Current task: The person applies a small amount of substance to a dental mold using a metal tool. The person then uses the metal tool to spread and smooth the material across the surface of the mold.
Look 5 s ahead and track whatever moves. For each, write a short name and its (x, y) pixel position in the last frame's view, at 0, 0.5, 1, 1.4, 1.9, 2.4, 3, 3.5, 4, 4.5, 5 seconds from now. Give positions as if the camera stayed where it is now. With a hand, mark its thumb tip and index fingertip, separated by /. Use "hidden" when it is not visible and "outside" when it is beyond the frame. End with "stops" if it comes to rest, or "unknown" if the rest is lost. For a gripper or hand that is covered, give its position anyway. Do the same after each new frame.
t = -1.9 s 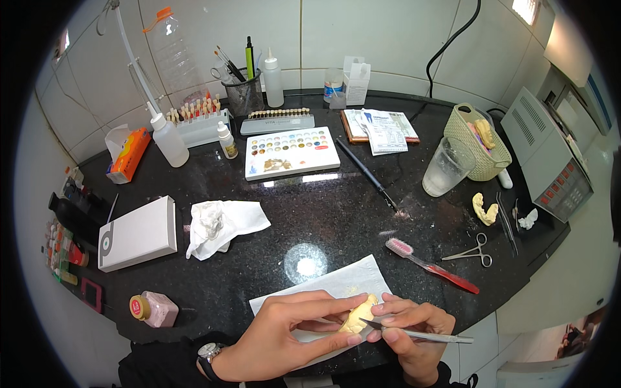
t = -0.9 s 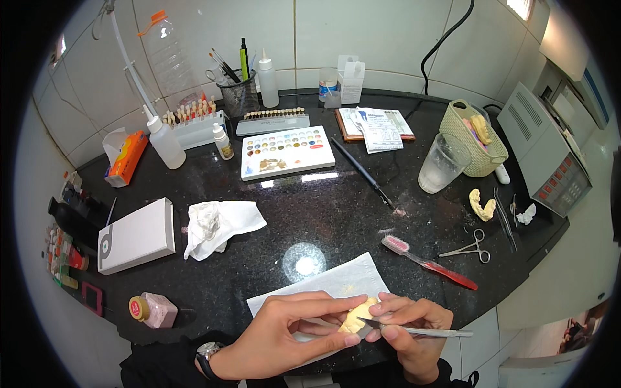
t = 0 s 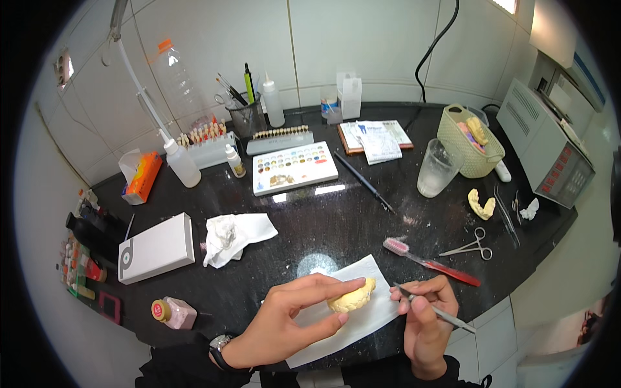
yellow dental mold: (352, 298) (350, 293) (354, 297) (358, 298) (361, 305) (361, 309) (361, 310) (360, 312) stops
metal carving tool: (435, 310) (432, 312) (432, 314) (432, 314) (435, 333) (417, 332) stops
left hand: (344, 320)/(356, 284) (339, 311)/(357, 276) (342, 315)/(359, 282) (345, 313)/(360, 285) (350, 330)/(362, 290) (350, 336)/(357, 296) (351, 335)/(351, 298) (348, 334)/(346, 300) stops
right hand: (415, 299)/(415, 290) (410, 301)/(411, 294) (410, 301)/(412, 294) (411, 303)/(413, 294) (411, 324)/(418, 312) (393, 322)/(398, 319) (391, 321)/(395, 318) (387, 322)/(390, 318) (392, 322)/(393, 319) stops

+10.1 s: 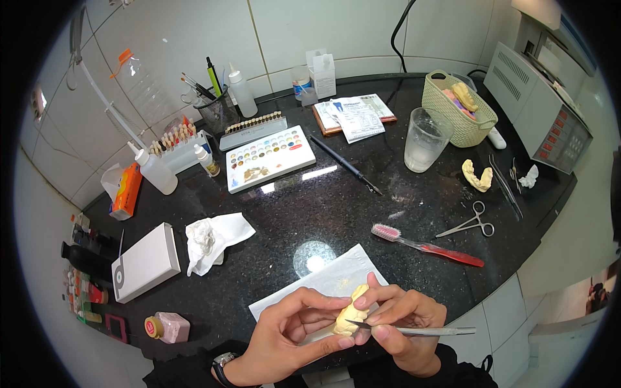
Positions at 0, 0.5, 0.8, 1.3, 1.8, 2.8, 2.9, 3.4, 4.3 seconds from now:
metal carving tool: (410, 331) (410, 331) (410, 332) (413, 328) (412, 335) (410, 329) (408, 326) (419, 341) (405, 361)
left hand: (344, 340)/(333, 305) (344, 341)/(333, 305) (343, 341)/(333, 304) (346, 341)/(336, 306) (344, 342)/(335, 307) (340, 352)/(338, 315) (337, 348)/(333, 306) (348, 347)/(351, 305) (342, 353)/(340, 310)
right hand: (378, 326)/(381, 319) (376, 326)/(380, 320) (376, 326)/(380, 320) (380, 323)/(384, 317) (373, 329)/(379, 324) (388, 333)/(389, 320) (381, 329)/(386, 314) (386, 339)/(393, 326) (369, 351)/(380, 345)

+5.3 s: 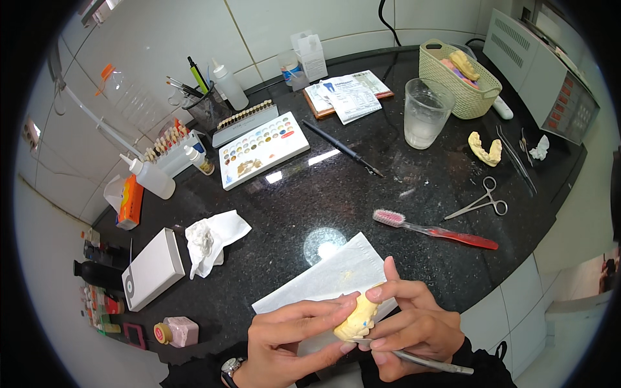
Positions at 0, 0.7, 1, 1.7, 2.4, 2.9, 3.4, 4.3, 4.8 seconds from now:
yellow dental mold: (357, 318) (356, 317) (355, 315) (355, 318) (355, 316) (353, 313) (352, 304) (353, 313) (355, 316)
metal carving tool: (412, 358) (413, 357) (415, 356) (418, 355) (419, 352) (451, 319) (455, 309) stops
left hand: (341, 348)/(341, 308) (342, 347)/(337, 305) (342, 346)/(337, 301) (340, 349)/(335, 305) (342, 347)/(335, 300) (337, 346)/(335, 305) (335, 336)/(332, 288) (352, 344)/(353, 294) (353, 344)/(354, 298)
right hand: (368, 349)/(376, 346) (369, 345)/(378, 342) (372, 343)/(379, 342) (378, 345)/(382, 341) (377, 342)/(384, 336) (417, 307)/(430, 295) (435, 289)/(418, 285) (491, 309)/(448, 275) (435, 298)/(442, 285)

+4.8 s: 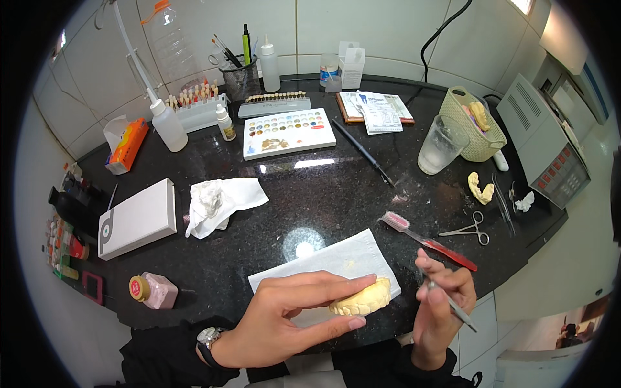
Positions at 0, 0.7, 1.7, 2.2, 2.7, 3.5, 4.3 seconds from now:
metal carving tool: (448, 302) (418, 329) (415, 331) (414, 332) (415, 332) (414, 334) (405, 334)
left hand: (356, 325)/(365, 280) (354, 327)/(366, 285) (351, 328)/(353, 287) unknown
right hand: (433, 291)/(438, 283) (399, 320)/(409, 312) (397, 326)/(406, 312) (393, 328)/(402, 313) (396, 326)/(403, 313) (390, 327)/(401, 314) (385, 326)/(397, 314)

